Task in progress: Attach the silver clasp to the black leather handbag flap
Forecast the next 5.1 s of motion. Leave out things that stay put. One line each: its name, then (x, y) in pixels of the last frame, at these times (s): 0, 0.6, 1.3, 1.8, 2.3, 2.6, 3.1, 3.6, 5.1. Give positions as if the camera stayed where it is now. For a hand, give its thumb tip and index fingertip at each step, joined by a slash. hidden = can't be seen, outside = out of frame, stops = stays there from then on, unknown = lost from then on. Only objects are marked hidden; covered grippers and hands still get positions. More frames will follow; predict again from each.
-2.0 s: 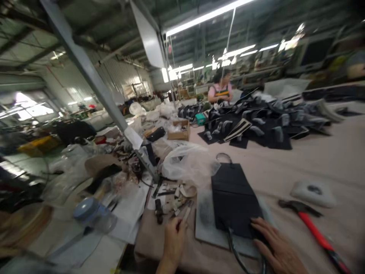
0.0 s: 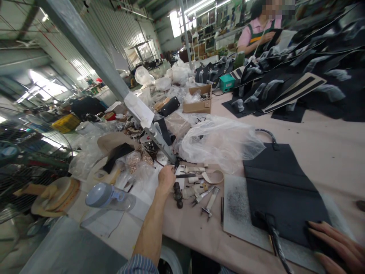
dark steel two-prong punch: (202, 196) (202, 196) (205, 192) (200, 185) (242, 208) (273, 206) (272, 205) (275, 210) (270, 209)
left hand: (172, 171)/(174, 171) (190, 201)/(193, 202) (198, 200)/(200, 198) (195, 193)/(198, 192) (254, 216)/(239, 203) (295, 221)/(271, 205) (282, 212)/(280, 208) (285, 217)/(286, 213) (282, 218)/(278, 211)

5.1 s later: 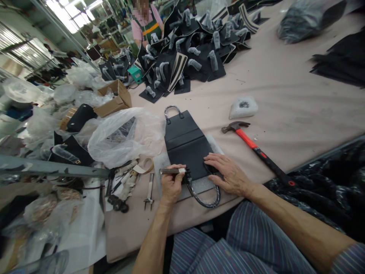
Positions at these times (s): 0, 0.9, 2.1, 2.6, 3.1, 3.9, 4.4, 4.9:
red and black claw hammer: (254, 147) (254, 147) (254, 147) (254, 147) (254, 147) (253, 151) (291, 131) (248, 181)
dark steel two-prong punch: (173, 171) (176, 181) (182, 179) (183, 177) (189, 176) (191, 173) (194, 171) (196, 175)
left hand: (183, 171)/(181, 168) (185, 181)/(185, 177) (192, 180)/(192, 176) (190, 178)/(192, 174) (195, 179)/(197, 175) stops
right hand: (210, 176)/(204, 164) (233, 186)/(230, 177) (227, 181)/(224, 174) (227, 182)/(224, 176) (230, 184)/(226, 177) (255, 162)/(257, 158) (284, 154)/(279, 165) (266, 189)/(281, 195)

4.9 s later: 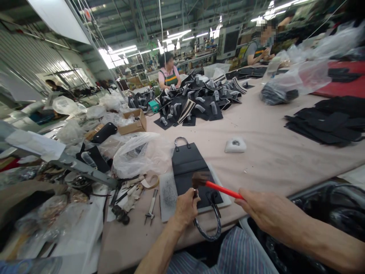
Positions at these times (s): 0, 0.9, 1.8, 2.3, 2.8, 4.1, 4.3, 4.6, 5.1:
red and black claw hammer: (231, 193) (240, 178) (245, 184) (245, 184) (245, 184) (245, 184) (245, 184) (245, 185) (241, 181)
dark steel two-prong punch: (196, 193) (196, 192) (190, 193) (190, 191) (189, 190) (197, 189) stops
right hand: (240, 197)/(251, 204) (236, 188)/(235, 181) (220, 199)/(210, 189) (220, 198)/(210, 188) (220, 199)/(210, 188) (220, 200)/(210, 189) (226, 196)/(217, 183) (248, 189)/(249, 187) (239, 177)/(239, 186)

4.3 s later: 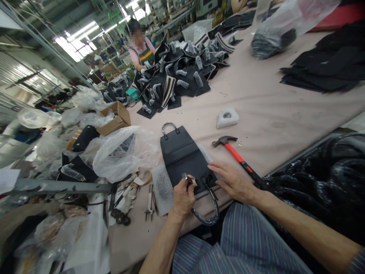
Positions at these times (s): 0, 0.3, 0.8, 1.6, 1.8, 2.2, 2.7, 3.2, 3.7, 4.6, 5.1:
red and black claw hammer: (240, 160) (240, 160) (234, 159) (247, 147) (223, 179) (240, 157) (244, 163) stops
dark steel two-prong punch: (188, 179) (190, 177) (191, 178) (191, 177) (193, 183) (191, 178) (182, 176) (131, 195) (135, 206) (136, 216) (136, 216)
left hand: (192, 184)/(195, 181) (192, 184)/(194, 181) (191, 186)/(194, 183) (192, 186)/(195, 184) (192, 186)/(194, 184) (193, 186)/(194, 183) (188, 179)/(190, 179) (139, 198)/(140, 197) (140, 211)/(142, 209) (151, 201)/(150, 203) (154, 202)/(156, 202)
right hand: (220, 179)/(209, 167) (243, 165)/(244, 161) (230, 157)/(232, 166) (225, 173)/(236, 180) (221, 187)/(235, 190) (238, 160)/(240, 166) (211, 184)/(199, 180) stops

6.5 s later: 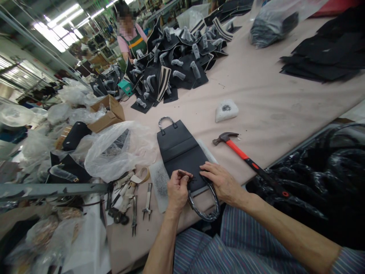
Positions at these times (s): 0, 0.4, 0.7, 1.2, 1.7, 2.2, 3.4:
red and black claw hammer: (245, 158) (245, 158) (244, 155) (243, 156) (238, 158) (233, 161) (241, 153)
left hand: (186, 176)/(188, 175) (187, 179)/(190, 178) (188, 180)/(192, 179) (187, 179)/(191, 178) (190, 182)/(195, 181) (190, 182)/(195, 182) (193, 181)/(197, 179)
right hand: (213, 179)/(199, 174) (216, 177)/(203, 166) (239, 156)/(234, 148) (241, 158)/(242, 154) (232, 153)/(233, 160) (222, 178)/(229, 184) (201, 184)/(193, 170)

